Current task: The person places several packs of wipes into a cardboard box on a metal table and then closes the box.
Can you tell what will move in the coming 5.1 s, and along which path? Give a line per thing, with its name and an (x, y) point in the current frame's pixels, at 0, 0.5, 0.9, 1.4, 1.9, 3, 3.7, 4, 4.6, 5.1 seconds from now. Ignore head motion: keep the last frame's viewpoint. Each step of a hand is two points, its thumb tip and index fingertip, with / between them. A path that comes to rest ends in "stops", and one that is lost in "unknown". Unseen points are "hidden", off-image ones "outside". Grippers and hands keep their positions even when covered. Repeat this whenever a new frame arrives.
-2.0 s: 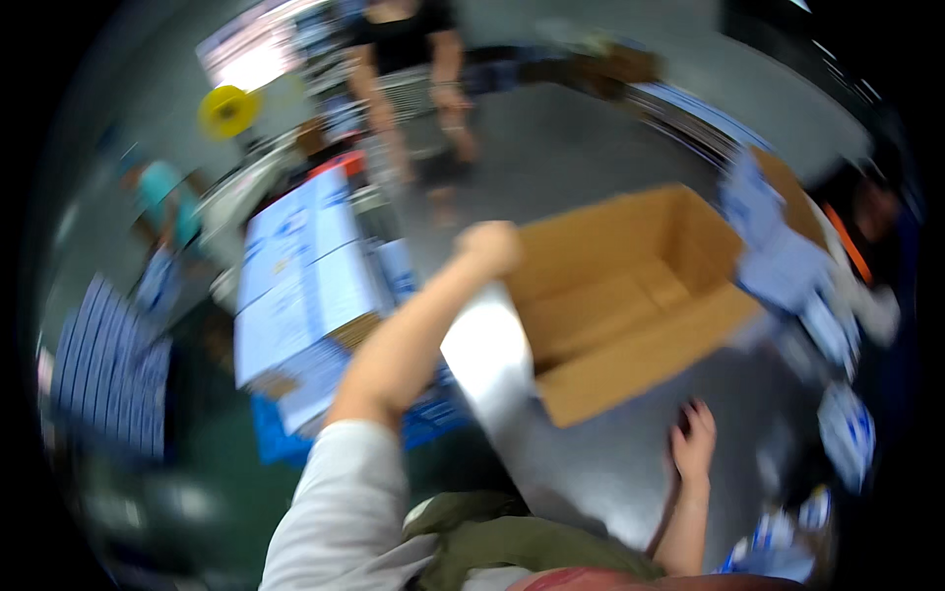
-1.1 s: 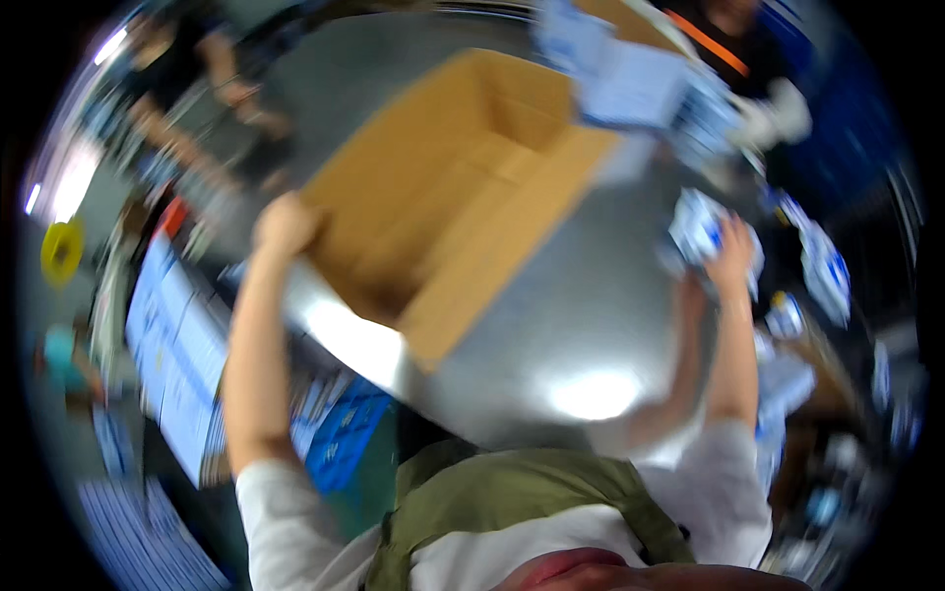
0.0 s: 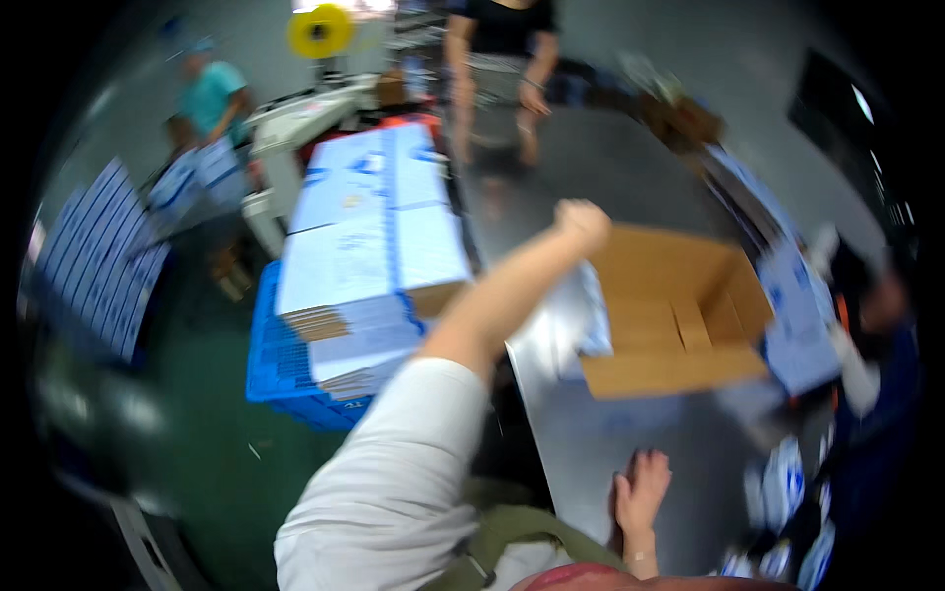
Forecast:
blue and white cardboard box: (667, 313) (648, 305) (648, 305) (648, 305) (648, 305) (648, 305) (648, 305) (648, 305) (648, 305) (657, 336)
pack of wipes: (594, 313) (594, 313) (594, 313) (594, 313) (594, 313) (594, 313) (594, 313) (594, 313) (594, 313) (571, 299)
pack of wipes: hidden hidden (746, 458) (622, 486) (593, 473) (635, 473) (577, 474) (572, 471) (644, 272) (602, 322)
pack of wipes: hidden (817, 500) (781, 450) (646, 470) (631, 446) (639, 456) (624, 474) (625, 474) (700, 281) (639, 343)
pack of wipes: hidden hidden hidden hidden (805, 474) (805, 474) (726, 473) (689, 460) (756, 275) (693, 361)
pack of wipes: hidden hidden hidden hidden hidden (798, 457) (746, 470) (703, 459) (789, 282) (706, 376)
left hand: (586, 236)/(584, 230) (603, 466)/(619, 436) (601, 468)/(610, 439) (599, 505)/(600, 462) (603, 430)/(589, 395) (675, 487)/(674, 456) (564, 459)/(553, 430) (585, 471)/(577, 461) (662, 269)/(632, 240) (561, 388)/(577, 360)
right hand: (622, 476)/(641, 452) (801, 479)/(829, 464) (784, 458)/(796, 439) (622, 528)/(675, 475) (622, 471)/(652, 425) (793, 470)/(814, 443) (732, 469)/(746, 441) (701, 469)/(706, 435) (791, 294)/(791, 276) (703, 450)/(710, 429)

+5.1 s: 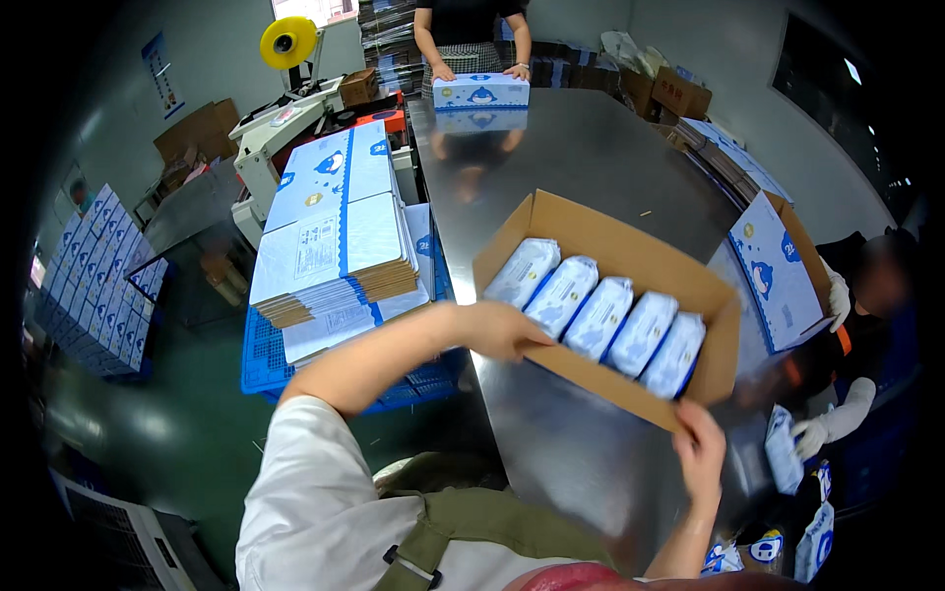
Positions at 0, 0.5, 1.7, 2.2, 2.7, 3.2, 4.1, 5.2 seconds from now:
blue and white cardboard box: (608, 310) (575, 289) (456, 95) (456, 95) (456, 95) (456, 95) (456, 95) hidden
blue and white cardboard box: (328, 214) (337, 208) (600, 307) (617, 369) (611, 358) (665, 315) (603, 326) (551, 280)
pack of wipes: (521, 275) (536, 226) hidden hidden hidden hidden hidden hidden
pack of wipes: (561, 298) (564, 255) hidden hidden hidden hidden hidden hidden
pack of wipes: (600, 319) (591, 286) hidden hidden hidden hidden hidden hidden
pack of wipes: (641, 335) (617, 315) hidden hidden hidden hidden hidden hidden
pack of wipes: (675, 355) (644, 355) hidden hidden hidden hidden hidden hidden
left hand: (518, 365)/(537, 337) (346, 227)/(324, 193) (498, 503)/(511, 482) (470, 372)/(518, 308) (500, 251)/(466, 217) (615, 359)/(627, 334) (525, 247)/(513, 249) (484, 207)/(479, 203)
right hand: (675, 436)/(685, 413) (575, 401)/(650, 388) (731, 353)/(721, 362) (643, 446)/(657, 442) (641, 459)/(678, 392) (588, 438)/(588, 430) (615, 399)/(630, 346) (608, 429)/(627, 403)

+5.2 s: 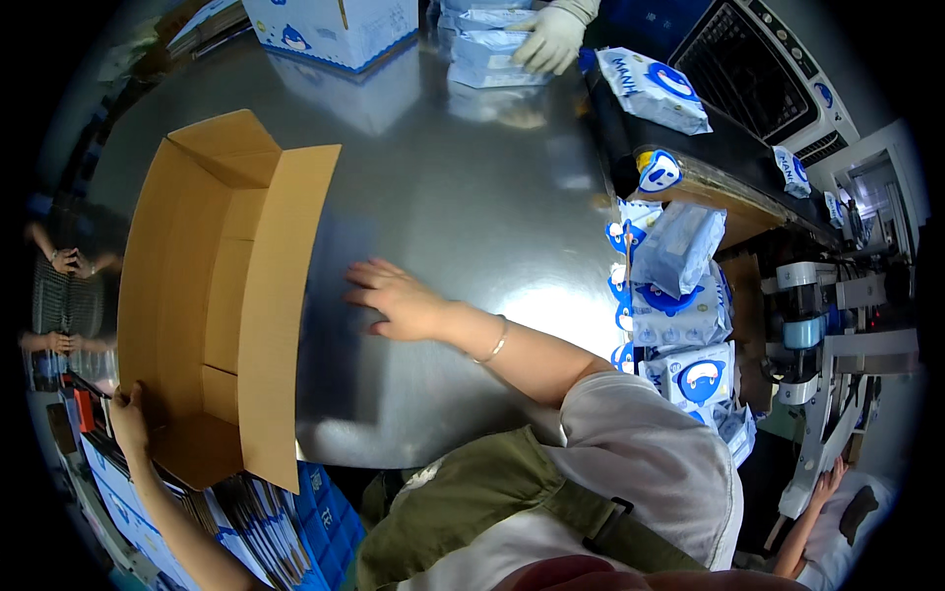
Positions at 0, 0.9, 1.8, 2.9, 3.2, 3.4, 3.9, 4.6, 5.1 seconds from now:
blue and white cardboard box: (222, 303) (270, 261) (217, 292) (204, 298) stops
pack of wipes: (653, 89) (416, 207) (178, 407) stops
pack of wipes: hidden hidden (509, 132) (509, 132) (476, 367) (456, 372) (367, 416) (357, 438) (350, 440)
pack of wipes: hidden hidden (737, 147) (521, 83) (476, 312) (447, 320) (353, 381) (366, 375) (349, 370)
pack of wipes: hidden hidden hidden (819, 225) (819, 225) (819, 225) (819, 225) (819, 225) (588, 51)
left hand: (134, 385)/(132, 384) (140, 357)/(138, 357) (107, 394)/(95, 380) (382, 343)/(352, 310) (384, 344)/(354, 312) (379, 343)/(343, 309) (386, 417)/(356, 351) (408, 376)/(361, 328) (408, 374)/(363, 334)
right hand: (376, 328)/(352, 296) (452, 225)/(475, 146) (444, 297)/(446, 251) (551, 103)/(536, 59) (549, 354)/(501, 313) (519, 347)/(487, 259) (374, 373)/(348, 297) (682, 127)/(690, 77) (604, 89)/(595, 38)

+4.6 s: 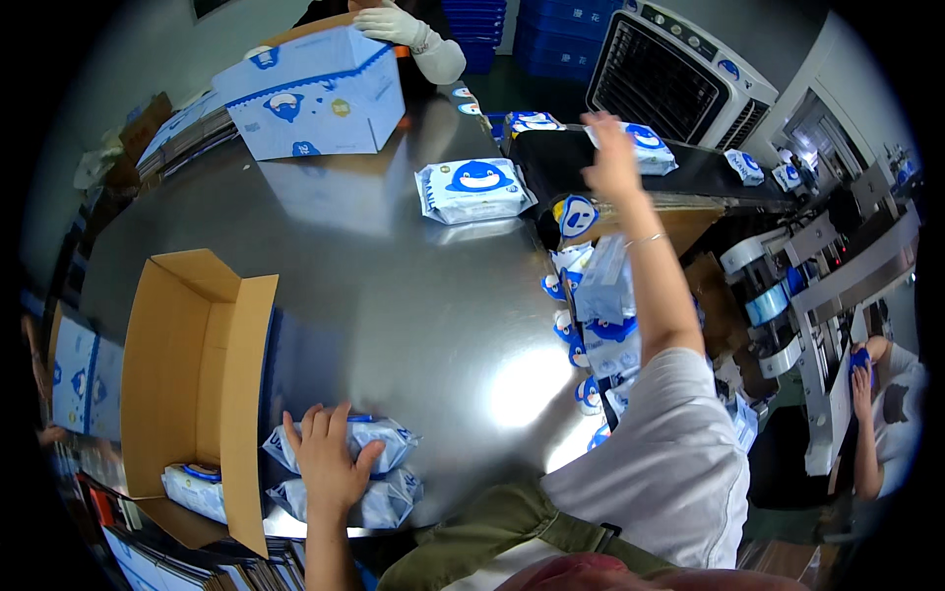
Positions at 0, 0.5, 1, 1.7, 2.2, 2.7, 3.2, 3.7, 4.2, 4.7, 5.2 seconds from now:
blue and white cardboard box: (199, 392) (199, 392) (199, 392) (199, 392) (199, 392) (213, 402) (274, 433) hidden hidden hidden hidden
blue and white cardboard box: (148, 569) (148, 569) (148, 569) (148, 569) (148, 569) (148, 569) (148, 569) hidden hidden (219, 476) (186, 511)
pack of wipes: (195, 491) (195, 491) (195, 491) (195, 491) (195, 491) (195, 491) (196, 446) hidden hidden hidden hidden
pack of wipes: (351, 498) (345, 500) (357, 518) (362, 529) (140, 425) (191, 457) (223, 471) hidden hidden hidden hidden
pack of wipes: (347, 442) (334, 440) (357, 470) (378, 492) (155, 355) (197, 419) (261, 456) hidden hidden hidden hidden
pack of wipes: (474, 191) (474, 191) (431, 372) (380, 443) (192, 212) (213, 365) (316, 412) hidden hidden hidden hidden
pack of wipes: (638, 148) (482, 142) (441, 314) (397, 377) (228, 33) (223, 326) (368, 399) hidden hidden hidden hidden
left hand: (387, 443)/(344, 410) (388, 441)/(347, 414) (424, 479)/(384, 442) (380, 525)/(361, 503) (190, 491)/(135, 457) (286, 494)/(231, 466) (223, 501)/(182, 483) outside outside (146, 535)/(109, 532) (202, 462)/(156, 421)
right hand: (595, 167)/(588, 119) (517, 156)/(499, 111) (510, 340)/(453, 308) (412, 373)/(401, 337) (420, 110)/(381, 91) (274, 354)/(266, 327) (400, 478)/(378, 405) (203, 431)/(184, 408) (259, 315)/(243, 307) (312, 385)/(335, 360) (229, 270)/(202, 251)

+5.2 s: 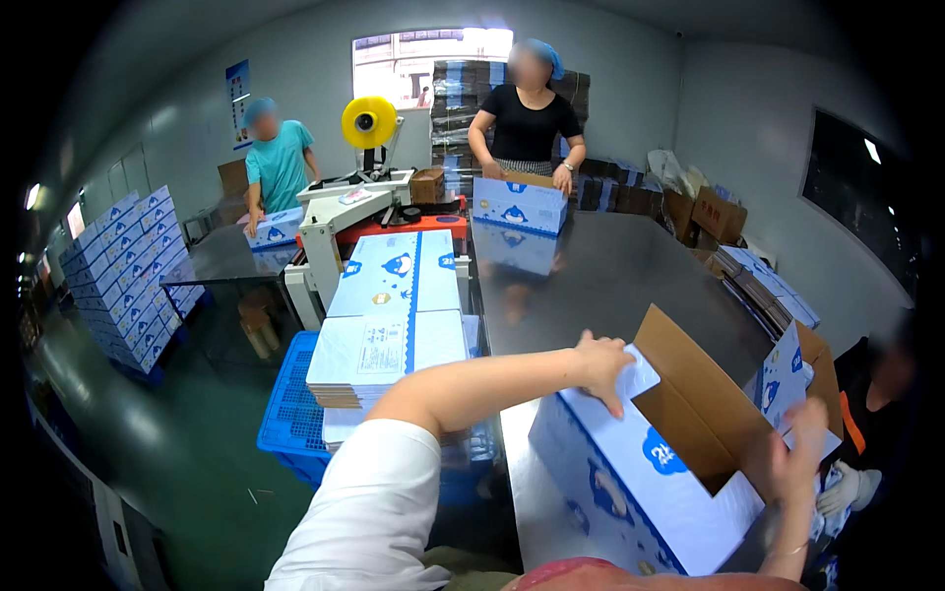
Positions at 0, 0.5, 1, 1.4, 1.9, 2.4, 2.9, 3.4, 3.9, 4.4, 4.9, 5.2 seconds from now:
blue and white cardboard box: (664, 451) (707, 482) (630, 457) (638, 462) (626, 419) (594, 403) (598, 408) (627, 441) (621, 425) (637, 403) stops
pack of wipes: hidden hidden hidden hidden hidden hidden (820, 571) (785, 431) (554, 393) stops
left hand: (613, 421)/(622, 366) (616, 517)/(616, 480) (614, 526)/(622, 507) (571, 381)/(565, 382) (549, 356)/(548, 349) (529, 335)/(532, 329) (532, 336)/(535, 330) (586, 363)/(565, 356) (563, 342)/(554, 335) (629, 562)/(653, 536) (623, 557)/(638, 521) (623, 557)/(638, 521)
right hand: (766, 444)/(777, 421) (710, 577)/(742, 546) (656, 522)/(669, 491) (644, 536)/(650, 517) (613, 489)/(644, 461) (641, 554)/(665, 539) (797, 589)/(825, 555) (806, 453)/(793, 429) (691, 507)/(715, 485) (665, 589)/(694, 580) unknown

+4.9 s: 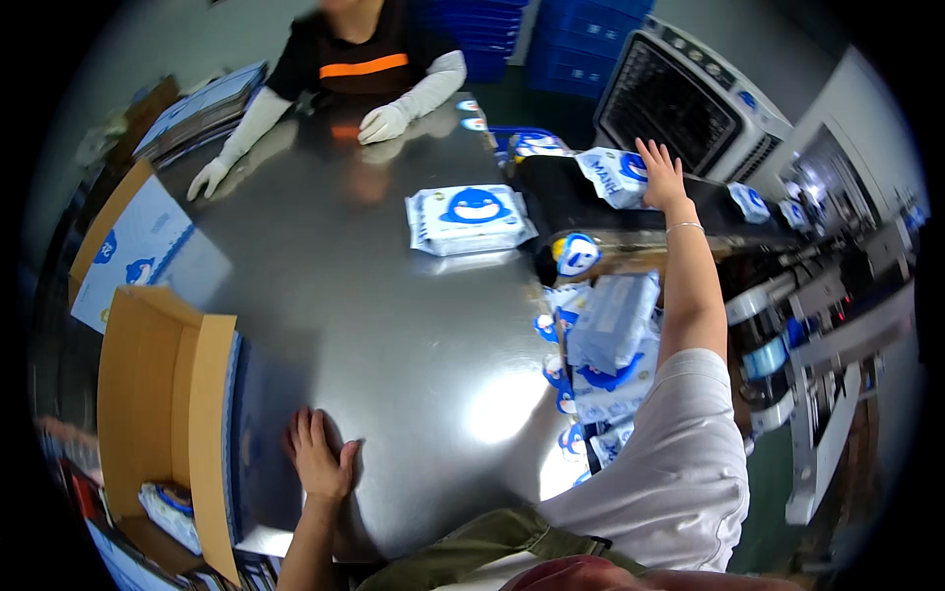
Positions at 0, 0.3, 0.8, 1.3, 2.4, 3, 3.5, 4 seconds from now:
pack of wipes: (470, 217) (470, 217) (409, 439) (378, 445) (337, 527) (337, 520) (355, 522) (315, 462)
pack of wipes: (617, 174) (481, 156) (411, 435) (361, 441) (333, 469) (330, 470) (352, 485) (312, 469)
pack of wipes: (749, 202) (749, 202) (749, 202) (749, 202) (749, 202) (447, 286) (417, 374) (306, 452)
pack of wipes: (793, 214) (793, 214) (793, 214) (793, 214) (640, 179) (419, 245) (391, 370) outside
left hand: (357, 442)/(317, 414) (357, 442)/(317, 414) (399, 523)/(347, 479) (368, 487)/(325, 419) (377, 486)/(330, 439) (385, 489)/(344, 446) (320, 555)/(277, 535) (305, 556)/(231, 521)
right hand: (650, 198)/(636, 142) (523, 180)/(504, 125) (434, 481)/(392, 431) (349, 445)/(319, 382) (672, 196)/(658, 147) (473, 243)/(457, 193) (428, 353)/(436, 289) (438, 320)/(414, 257)

